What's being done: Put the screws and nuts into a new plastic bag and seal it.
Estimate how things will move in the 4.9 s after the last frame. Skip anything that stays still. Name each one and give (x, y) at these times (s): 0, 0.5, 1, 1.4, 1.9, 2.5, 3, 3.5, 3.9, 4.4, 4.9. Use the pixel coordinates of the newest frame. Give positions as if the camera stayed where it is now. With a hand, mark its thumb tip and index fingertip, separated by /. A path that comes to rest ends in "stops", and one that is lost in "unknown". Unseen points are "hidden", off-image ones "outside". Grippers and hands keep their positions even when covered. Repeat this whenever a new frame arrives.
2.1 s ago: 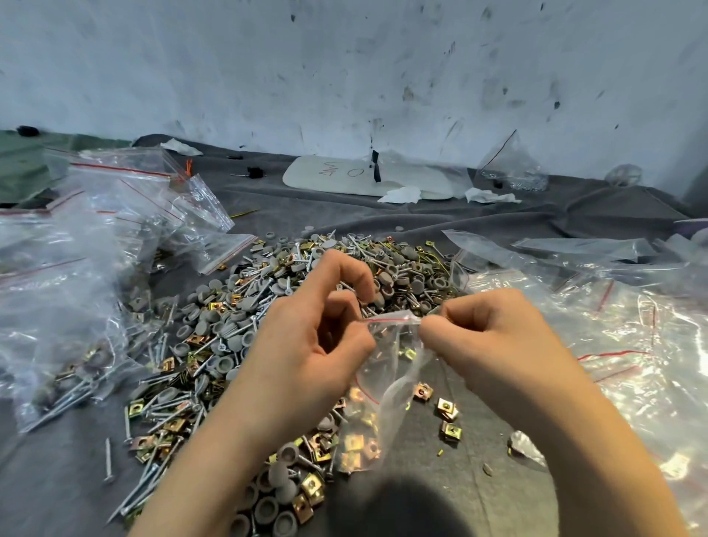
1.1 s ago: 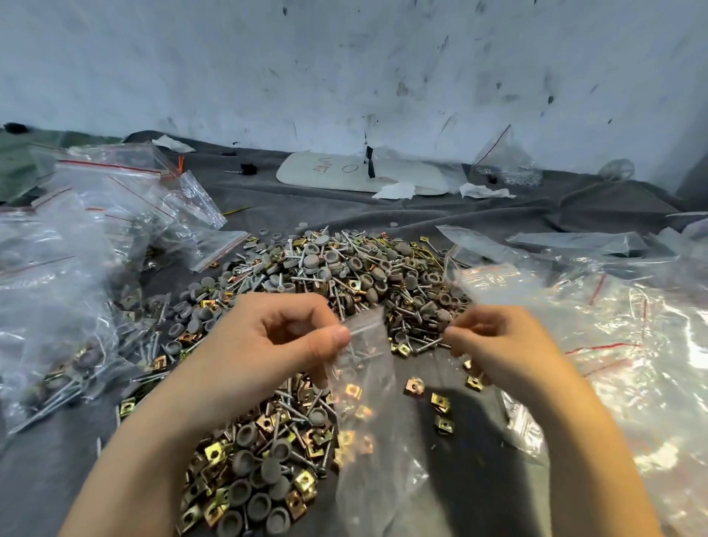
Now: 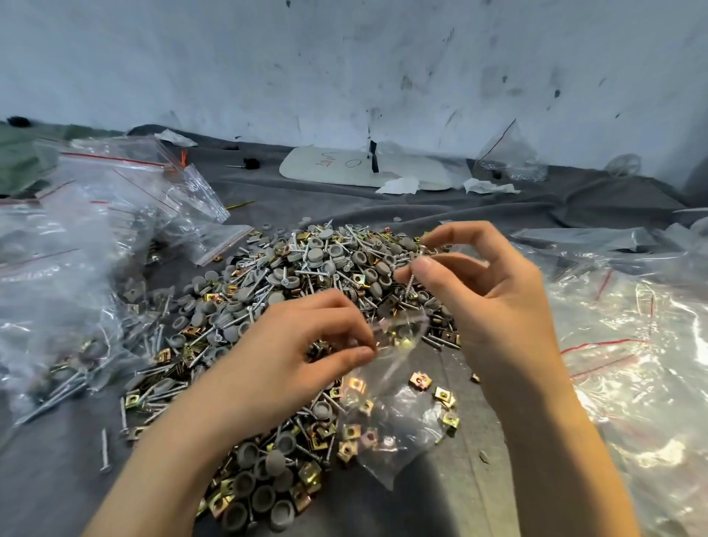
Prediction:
clear zip bag with red stripe: (389, 399) (400, 364) (352, 335) (352, 335) (384, 349) (378, 340) (368, 333) (362, 334) (379, 344) (372, 341) (367, 338)
long silver screw: hidden hidden hidden hidden (466, 230) (398, 263) (357, 408) (352, 411) (365, 416) hidden hidden
long silver screw: hidden hidden hidden hidden hidden hidden hidden hidden (401, 269) (368, 409) hidden
left hand: (379, 357)/(382, 356) (364, 306)/(370, 307) (324, 275)/(329, 275) (319, 277)/(332, 276) (372, 302)/(383, 307) (366, 283)/(380, 285) (340, 270)/(353, 272) (335, 272)/(350, 275) (356, 287)/(373, 293) (349, 280)/(363, 279) (344, 278)/(358, 287)
right hand: (408, 260)/(420, 246) (446, 236)/(433, 245) (372, 345)/(372, 344) (405, 331)/(397, 330) (459, 235)/(484, 204) (410, 239)/(409, 239) (431, 336)/(421, 327) (442, 281)/(439, 278) (420, 258)/(402, 244) (443, 314)/(429, 308) (435, 288)/(435, 271)

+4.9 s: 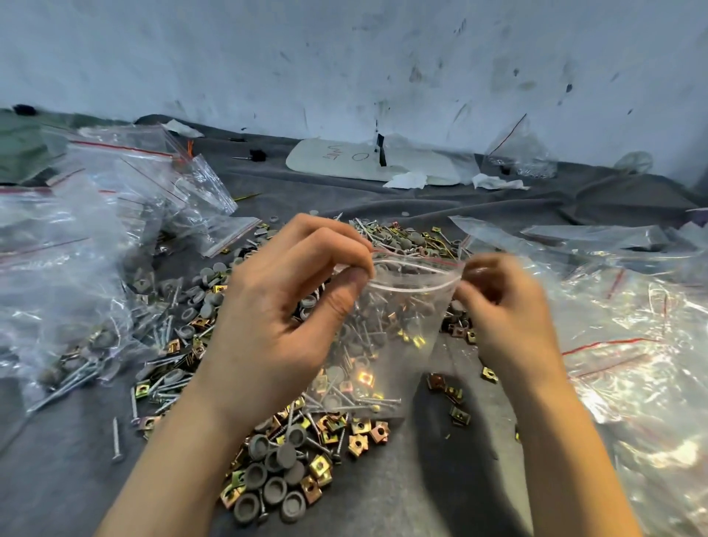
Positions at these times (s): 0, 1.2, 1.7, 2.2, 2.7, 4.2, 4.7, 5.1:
clear zip bag with red stripe: (385, 332) (348, 322) (377, 335) (355, 320) (370, 327) (336, 337) (357, 333) (394, 350)
square brass clip nut: hidden hidden hidden hidden hidden (398, 336) (456, 243) (395, 367)
left hand: (363, 271)/(377, 280) (332, 248)/(344, 252) (365, 270)/(378, 272) (337, 244)/(350, 244) (347, 253)/(356, 258) (355, 280)/(335, 285) (364, 284)/(364, 287) (399, 296)/(407, 298)
right hand: (447, 284)/(449, 266) (388, 305)/(390, 308) (408, 244)/(404, 233) (367, 337)/(370, 336) (433, 256)/(432, 245) (397, 334)/(398, 332) (458, 241)/(468, 230) (444, 248)/(442, 237)

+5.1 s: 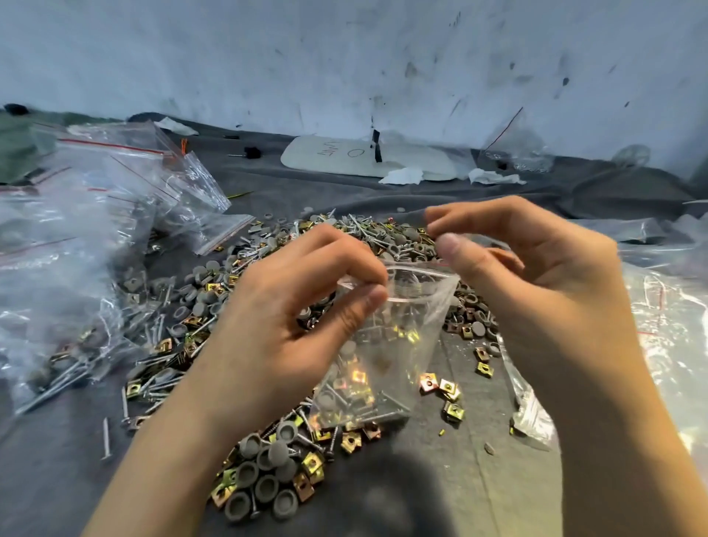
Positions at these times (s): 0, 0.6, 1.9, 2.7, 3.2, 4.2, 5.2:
clear zip bag with red stripe: (382, 345) (358, 326) (389, 342) (378, 338) (388, 341) (332, 285) (334, 277)
left hand: (387, 290)/(395, 293) (357, 274)/(365, 275) (395, 299)/(397, 306) (380, 289)/(384, 295) (395, 294)/(397, 302) (306, 231)/(308, 230) (314, 223)/(328, 220)
right hand: (432, 241)/(430, 230) (493, 363)/(485, 357) (444, 284)/(459, 276) (464, 352)/(468, 351) (446, 238)/(451, 224) (378, 361)/(375, 350) (376, 366)/(374, 361)

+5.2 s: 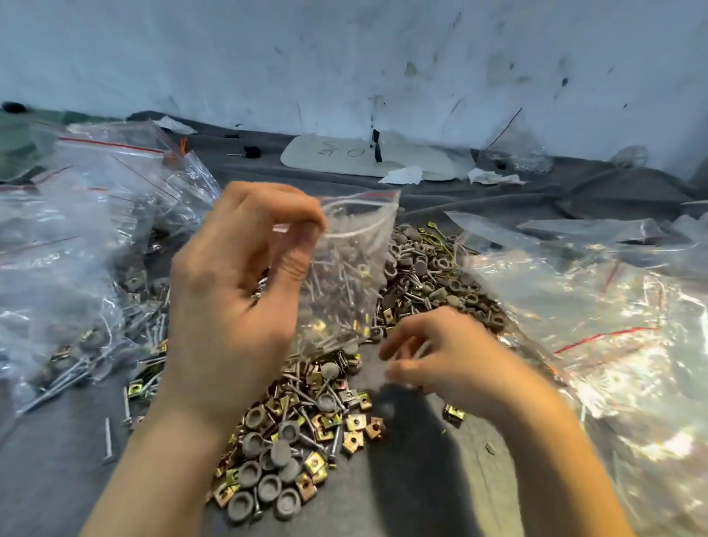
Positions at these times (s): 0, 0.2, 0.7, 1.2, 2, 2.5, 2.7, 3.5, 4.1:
clear zip bag with red stripe: (337, 277) (331, 282) (362, 297) (386, 318) (311, 277) (317, 280) (324, 286) (368, 320) (306, 281)
square brass clip nut: (363, 401) (360, 403) (447, 248) (383, 358) hidden hidden hidden hidden hidden
square copper-tinted clip nut: hidden hidden hidden hidden hidden hidden (399, 314) (406, 249) hidden
left hand: (318, 224)/(332, 220) (304, 223)/(321, 217) (352, 250)/(368, 249) (376, 270)/(398, 270) (284, 208)/(296, 210) (292, 213)/(303, 216) (304, 223)/(315, 222) (366, 266)/(379, 271) (279, 211)/(291, 209)
right hand: (378, 366)/(375, 361) (351, 407)/(352, 392) (443, 259)/(461, 238) (461, 230)/(461, 221) (340, 376)/(353, 381) (365, 365)/(358, 368) (396, 313)/(388, 306) (412, 244)/(407, 231) (345, 351)/(352, 343)

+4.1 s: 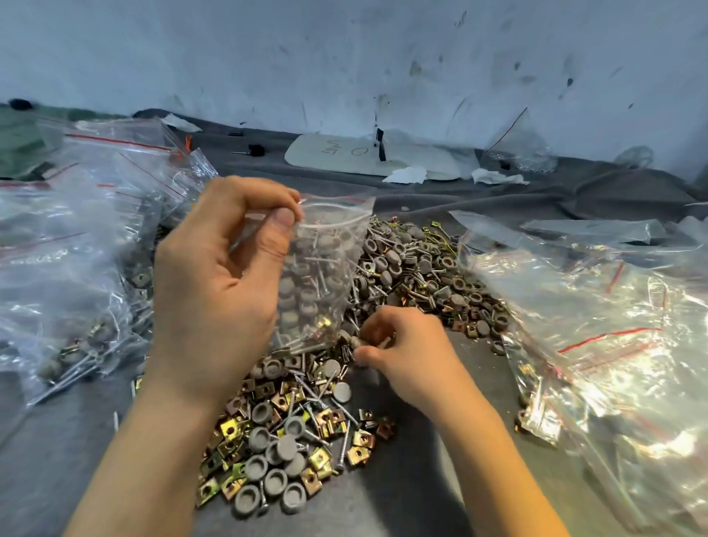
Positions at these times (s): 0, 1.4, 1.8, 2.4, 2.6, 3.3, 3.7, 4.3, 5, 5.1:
clear zip bag with red stripe: (315, 277) (321, 275) (336, 286) (377, 306) (341, 284) (290, 270) (368, 312) (370, 308) (278, 276) (278, 279)
round gray plastic cap: (342, 392) (337, 391) (389, 298) (371, 357) (353, 334) hidden hidden hidden hidden hidden
round gray plastic cap: hidden hidden hidden hidden hidden (348, 339) (429, 218) (370, 359) hidden hidden
round gray plastic cap: hidden hidden hidden hidden hidden hidden hidden hidden (342, 331) (349, 318)
left hand: (289, 208)/(301, 206) (294, 207)/(304, 204) (315, 222)/(327, 221) (365, 244)/(379, 244) (319, 217)/(330, 214) (258, 191)/(262, 190) (363, 249)/(375, 252) (362, 246)/(374, 246) (244, 189)/(251, 186) (242, 189)/(249, 188)
right hand: (350, 348)/(357, 340) (321, 394)/(342, 381) (378, 297)/(392, 291) (459, 219)/(453, 219) (404, 302)/(401, 312) (345, 340)/(345, 336) (423, 225)/(441, 211) (439, 242)/(431, 249) (340, 325)/(339, 325) (349, 312)/(347, 316)

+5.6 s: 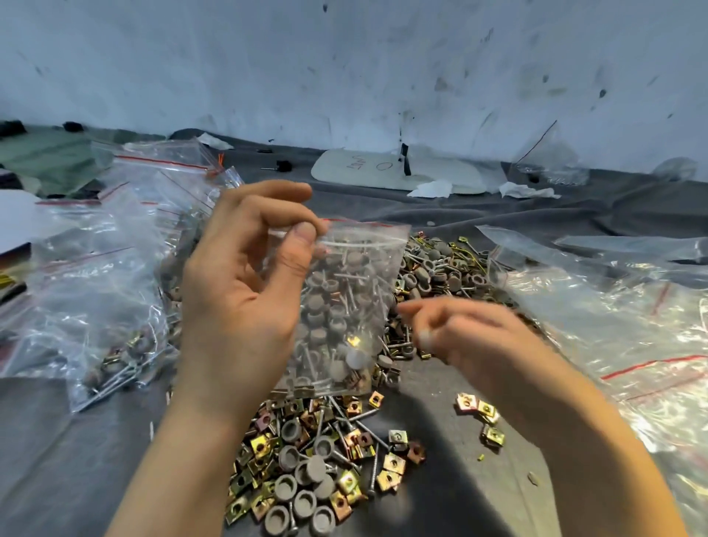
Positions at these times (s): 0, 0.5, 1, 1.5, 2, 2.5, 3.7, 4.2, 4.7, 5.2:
clear zip bag with red stripe: (343, 310) (375, 236) (360, 239) (393, 260) (395, 263) (414, 303) (414, 356) (418, 362) (414, 375) (415, 377)
round gray plastic cap: (424, 335) (428, 308) (453, 290) (432, 313) (445, 295) (501, 266) (438, 283) (441, 273) (445, 276) (437, 281)
left hand: (310, 223)/(325, 226) (407, 293)/(375, 244) (412, 325)/(394, 239) (418, 315)/(400, 242) (393, 300)/(423, 275) (381, 279)/(437, 266) (420, 305)/(399, 320) (429, 295)/(422, 313) (426, 287)/(397, 313) (428, 289)/(400, 306)
right hand: (423, 343)/(414, 348) (424, 315)/(410, 307) (451, 294)/(447, 292) (436, 315)/(419, 309) (437, 307)/(425, 294) (505, 281)/(494, 268) (444, 291)/(428, 279) (446, 285)/(433, 273) (442, 277)/(430, 269) (428, 287)/(423, 276)

